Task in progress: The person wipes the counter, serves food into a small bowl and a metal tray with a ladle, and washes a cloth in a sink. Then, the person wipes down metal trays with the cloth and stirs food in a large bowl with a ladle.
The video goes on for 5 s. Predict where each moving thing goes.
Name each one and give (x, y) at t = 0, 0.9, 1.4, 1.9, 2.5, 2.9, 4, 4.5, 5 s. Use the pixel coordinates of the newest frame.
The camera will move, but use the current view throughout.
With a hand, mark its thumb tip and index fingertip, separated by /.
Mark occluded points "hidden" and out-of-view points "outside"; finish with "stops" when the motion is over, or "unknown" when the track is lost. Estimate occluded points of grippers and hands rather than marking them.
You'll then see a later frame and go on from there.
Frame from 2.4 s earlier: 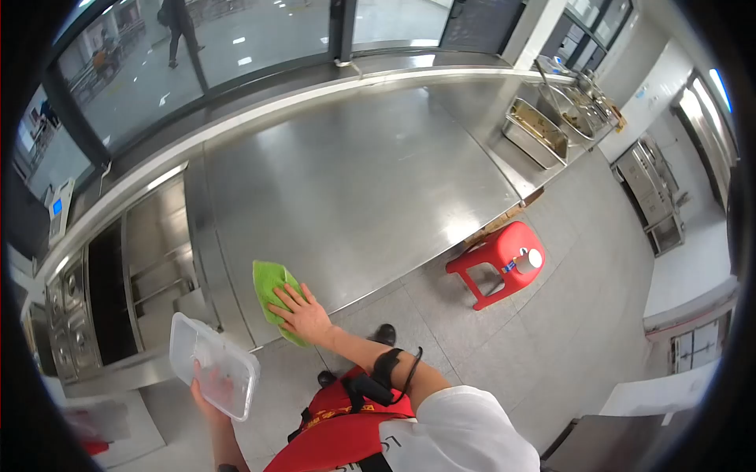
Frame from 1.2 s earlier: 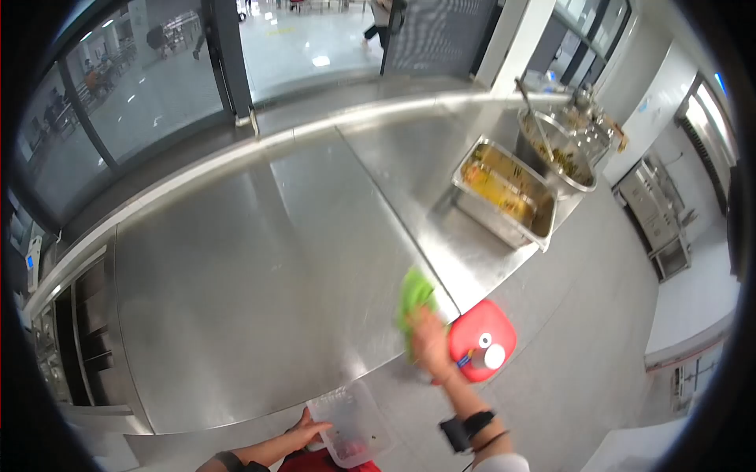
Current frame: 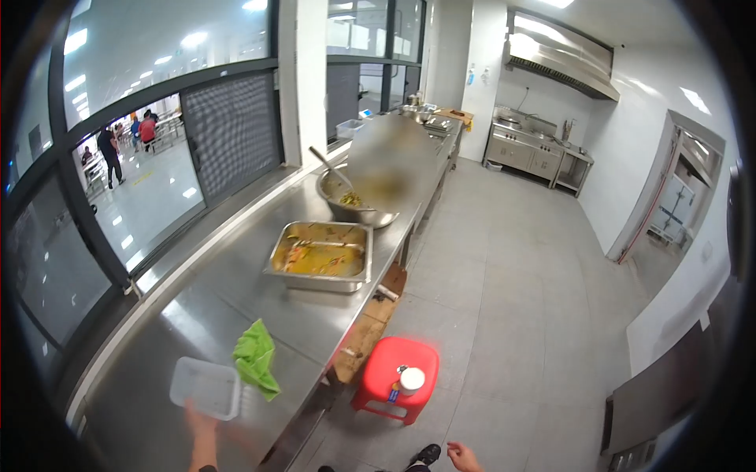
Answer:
clear plastic container: (206, 388) (293, 351) hidden hidden hidden hidden hidden hidden hidden
small steel bowl: hidden hidden (392, 105) (392, 105) (392, 105) (392, 105) (392, 104) (402, 103) (419, 106)

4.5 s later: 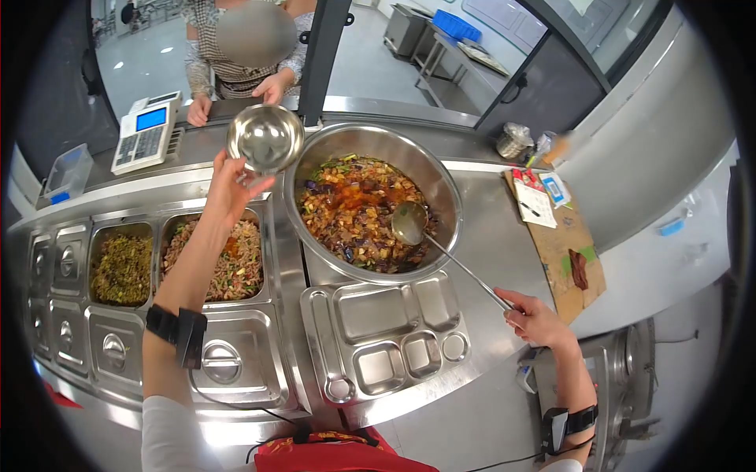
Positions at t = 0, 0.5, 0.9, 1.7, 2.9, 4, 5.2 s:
small steel bowl: (265, 138) (254, 236) (277, 218) (375, 214) (256, 246) (380, 201) (218, 113)
long steel ladle: (449, 255) (423, 275) (421, 282) (476, 274) (401, 275) (446, 272) (433, 261)
left hand: (245, 159)/(234, 145) (238, 266)/(217, 239) (269, 241)/(234, 224) (373, 226)/(341, 212) (244, 272)/(227, 249) (370, 222)/(345, 205) (203, 122)/(196, 127)
right hand: (510, 316)/(499, 293) (472, 297)/(451, 286) (469, 311)/(453, 298) (522, 337)/(508, 312) (447, 309)/(431, 295) (494, 350)/(484, 321) (453, 354)/(447, 342)

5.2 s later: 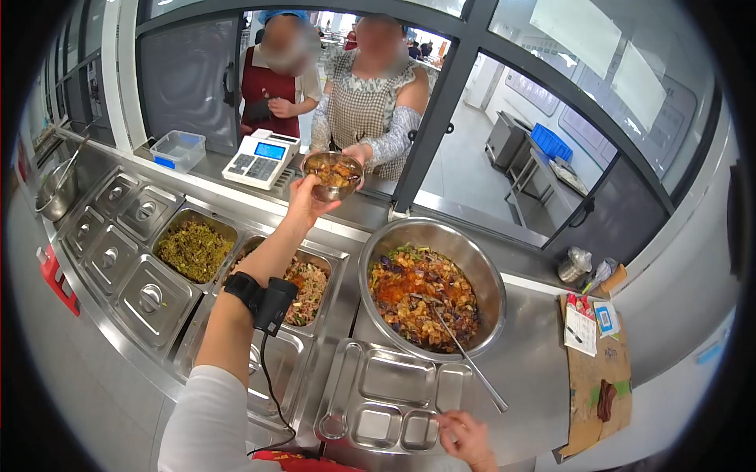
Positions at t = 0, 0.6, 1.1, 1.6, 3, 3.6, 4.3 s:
small steel bowl: (332, 175) (353, 138) (353, 138) hidden hidden hidden hidden
long steel ladle: (462, 350) (462, 350) (462, 350) (462, 350) (465, 342) (450, 349) (293, 292)
steel compartment tray: (396, 399) (396, 399) (394, 396) (393, 401) (185, 382) (199, 384) (200, 353)
left hand: (320, 176)/(311, 177) (341, 319)/(337, 322) (328, 418)/(324, 396) (326, 410)/(314, 397) (134, 415)/(143, 415) (148, 414)/(154, 417) (142, 369)/(150, 375)
right hand: (446, 430)/(446, 417) (456, 439)/(469, 432) (460, 438)/(470, 432) (462, 438)/(465, 435) (476, 397)/(478, 377) (464, 400)/(455, 388) (308, 335)/(305, 315)

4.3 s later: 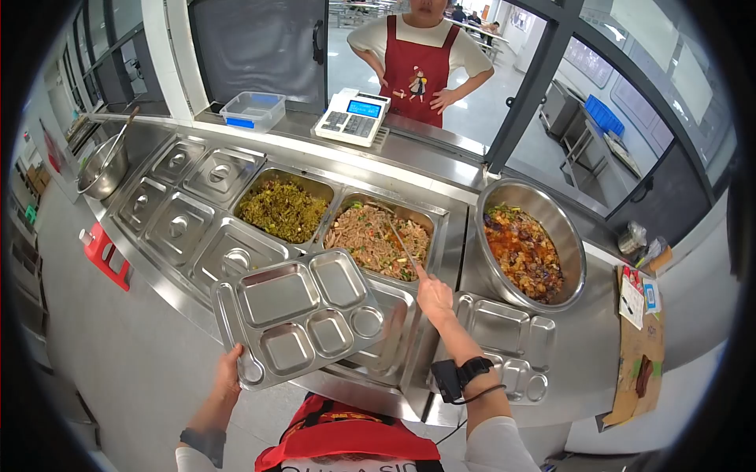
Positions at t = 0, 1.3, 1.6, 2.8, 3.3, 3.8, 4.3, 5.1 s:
long steel ladle: (404, 248) (410, 286) (399, 288) (399, 286) (395, 291) (397, 303) (581, 281) (572, 292)
steel compartment tray: (300, 316) (320, 271) (327, 276) (298, 269) (318, 251) (330, 249) (412, 254) (447, 237)
left hand: (236, 343)/(243, 348) (258, 274)/(261, 277) (261, 279)/(265, 280) (237, 279)/(243, 282) (263, 262)/(269, 265) (268, 257)/(274, 260) (341, 267)/(347, 275) (396, 259)/(405, 259)
right hand: (425, 289)/(421, 269) (419, 329)/(418, 314) (400, 354)/(406, 332) (408, 310)/(406, 301) (408, 344)/(408, 328) (410, 373)/(413, 351) (584, 319)/(585, 308) (588, 311)/(581, 303)

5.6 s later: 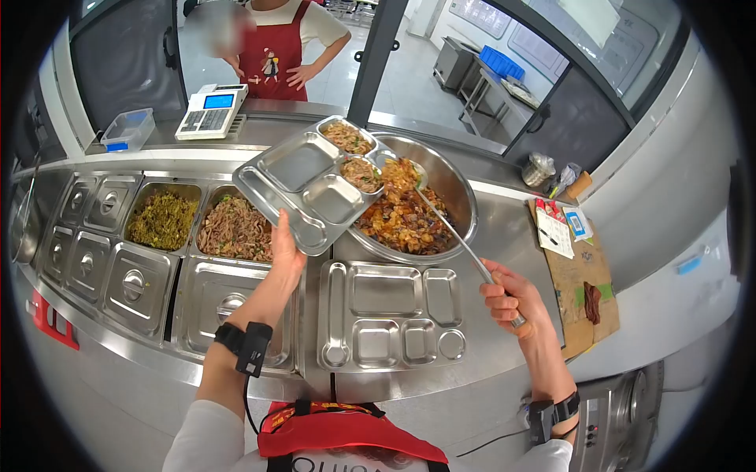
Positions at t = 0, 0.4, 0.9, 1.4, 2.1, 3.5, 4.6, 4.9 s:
long steel ladle: (455, 234) (393, 254) (440, 207) (425, 236) (433, 258) stops
steel compartment tray: (317, 183) (321, 183) (298, 169) (226, 124) hidden hidden hidden hidden
left hand: (282, 210)/(287, 204) (286, 207)/(293, 205) (249, 194)/(263, 192) (189, 153)/(202, 149) (223, 129)/(229, 130) (203, 415)/(209, 415) (328, 363)/(319, 344) (329, 362)/(321, 344)
right hand: (496, 275)/(482, 263) (423, 321)/(418, 295) (462, 280)/(457, 259) (456, 278)/(459, 264) (451, 347)/(449, 328) (388, 401)/(385, 387) (468, 342)/(467, 336) (466, 342)/(466, 335)

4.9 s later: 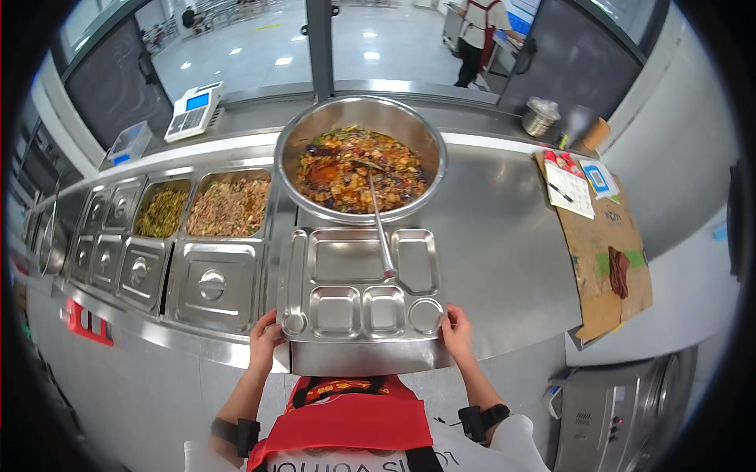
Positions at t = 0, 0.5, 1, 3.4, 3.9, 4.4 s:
steel compartment tray: (361, 284) (352, 291) (353, 321) hidden hidden hidden
left hand: (278, 329)/(276, 312) (269, 331)/(270, 328) (267, 360)/(268, 354) unknown
right hand: (443, 318)/(445, 309) (448, 323)/(450, 316) (450, 358)/(458, 347) unknown

